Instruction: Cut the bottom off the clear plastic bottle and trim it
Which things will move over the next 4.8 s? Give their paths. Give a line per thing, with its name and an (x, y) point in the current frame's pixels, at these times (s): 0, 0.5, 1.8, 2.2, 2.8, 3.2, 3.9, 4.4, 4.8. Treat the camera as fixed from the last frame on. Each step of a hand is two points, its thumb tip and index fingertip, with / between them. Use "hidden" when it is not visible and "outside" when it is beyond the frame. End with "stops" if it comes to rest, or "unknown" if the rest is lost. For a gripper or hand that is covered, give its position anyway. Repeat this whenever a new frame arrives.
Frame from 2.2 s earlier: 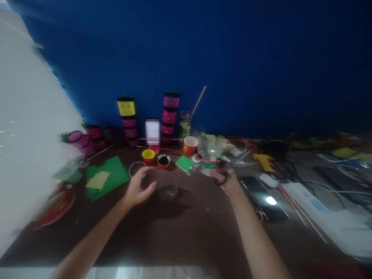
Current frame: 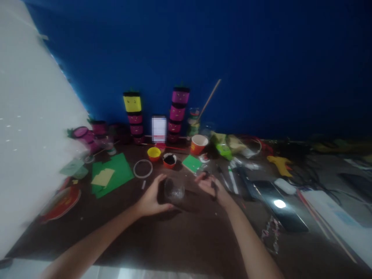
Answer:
clear plastic bottle bottom: (174, 191) (170, 175) (171, 184) (171, 180) (170, 174) (171, 178) (170, 178) (170, 176) (169, 175)
black-handled scissors: hidden (200, 182) (192, 194) (193, 189) (185, 195) (188, 194) (186, 195) stops
left hand: (169, 206)/(164, 176) (168, 177)/(167, 170) (166, 182)/(172, 176) (168, 185)/(167, 172) (168, 181)/(161, 170) (166, 184)/(169, 180) (166, 185)/(169, 182) (167, 184)/(167, 179) (166, 181)/(164, 174)

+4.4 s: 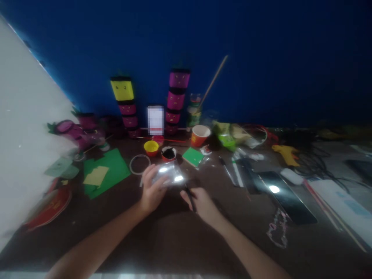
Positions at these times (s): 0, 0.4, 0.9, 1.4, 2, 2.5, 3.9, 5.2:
clear plastic bottle bottom: (170, 174) (169, 172) (173, 177) (171, 175) (172, 177) (170, 172) (154, 166) (174, 174)
black-handled scissors: (188, 191) (187, 189) (190, 190) (188, 187) (191, 185) (200, 182) (194, 186) (195, 186)
left hand: (166, 181)/(167, 177) (166, 178)/(163, 171) (169, 183)/(169, 178) (169, 181)/(163, 169) (171, 184)/(166, 168) (167, 183)/(164, 168) (149, 164)/(162, 170) (173, 189)/(163, 166)
right hand: (179, 191)/(191, 204) (178, 191)/(192, 202) (182, 189)/(192, 202) (180, 190)/(191, 200) (184, 189)/(195, 198) (189, 185)/(200, 194) (186, 184)/(194, 197) (186, 188)/(196, 198)

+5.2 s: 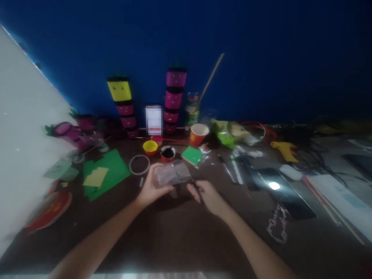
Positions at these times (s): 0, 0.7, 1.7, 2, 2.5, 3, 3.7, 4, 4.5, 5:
left hand: (172, 188)/(162, 166) (173, 188)/(163, 165) (167, 179)/(164, 172) (168, 181)/(167, 173) (167, 179)/(166, 173) (164, 179)/(166, 173) (168, 182)/(170, 176) (166, 179)/(163, 172) (171, 182)/(165, 171) (169, 181)/(169, 174)

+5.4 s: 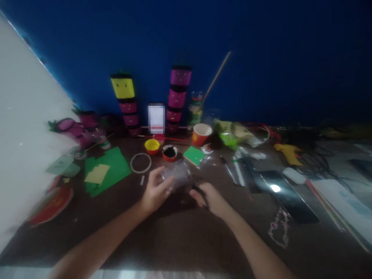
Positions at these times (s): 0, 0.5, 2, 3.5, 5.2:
clear plastic bottle bottom: (178, 176) (170, 169) (176, 175) (176, 177) (178, 183)
black-handled scissors: (195, 188) (206, 182) (196, 187) stops
left hand: (171, 183)/(171, 177) (168, 180)/(161, 160) (163, 181)/(167, 167) (167, 181)/(167, 171) (166, 180)/(175, 182)
right hand: (187, 191)/(201, 201) (194, 182)/(203, 188) (189, 190)/(199, 199) (187, 192)/(200, 200) (188, 195)/(200, 200)

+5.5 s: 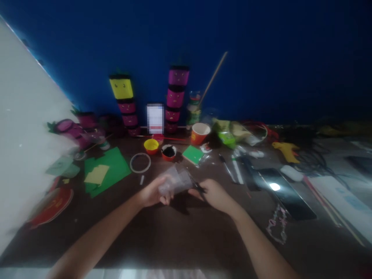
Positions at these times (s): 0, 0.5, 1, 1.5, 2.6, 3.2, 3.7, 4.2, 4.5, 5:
clear plastic bottle bottom: (177, 182) (171, 177) (172, 179) (170, 176) (168, 177) (167, 167) (166, 169) (169, 170) (168, 172) (170, 173)
black-handled scissors: (197, 187) (196, 187) (196, 188) (197, 190) (194, 186) (198, 180) (194, 185) (192, 190) (191, 194) (190, 193)
left hand: (164, 177)/(173, 183) (160, 166)/(172, 181) (161, 167)/(170, 185) (159, 165)/(172, 188) (157, 164)/(171, 184) (168, 179)/(164, 170) (170, 179)/(163, 164) (172, 182)/(158, 161) (170, 181)/(161, 165) (167, 177)/(163, 169)
right hand: (188, 193)/(202, 200) (186, 192)/(201, 199) (186, 192)/(199, 199) (187, 194)/(201, 201) (183, 188)/(197, 198) (187, 181)/(190, 192) (183, 186)/(190, 193) (183, 197)/(187, 196) (181, 200)/(184, 196) (181, 197)/(190, 201)

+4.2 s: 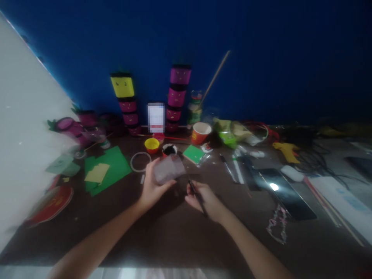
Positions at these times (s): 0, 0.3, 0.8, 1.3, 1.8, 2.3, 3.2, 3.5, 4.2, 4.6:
clear plastic bottle bottom: (170, 169) (169, 171) (171, 172) (169, 171) (173, 174) (172, 172) (178, 176) (172, 170) stops
black-handled scissors: (193, 190) (192, 193) (191, 193) (191, 190) (193, 189) (194, 189) (198, 182) (198, 181) (195, 191) (193, 190)
left hand: (173, 181)/(159, 160) (171, 180)/(162, 164) (168, 177)/(164, 168) (167, 179)/(162, 166) (175, 185)/(168, 165) (172, 180)/(165, 163) (174, 187)/(170, 167) (174, 183)/(163, 163) (167, 179)/(169, 172) (168, 180)/(169, 174)
right hand: (184, 196)/(188, 195) (181, 199)/(185, 196) (182, 197)/(190, 200) (182, 194)/(192, 198) (185, 194)/(191, 195) (186, 194)/(194, 199) (187, 181)/(189, 190) (189, 181)/(190, 194) (184, 187)/(192, 204) (182, 187)/(193, 205)

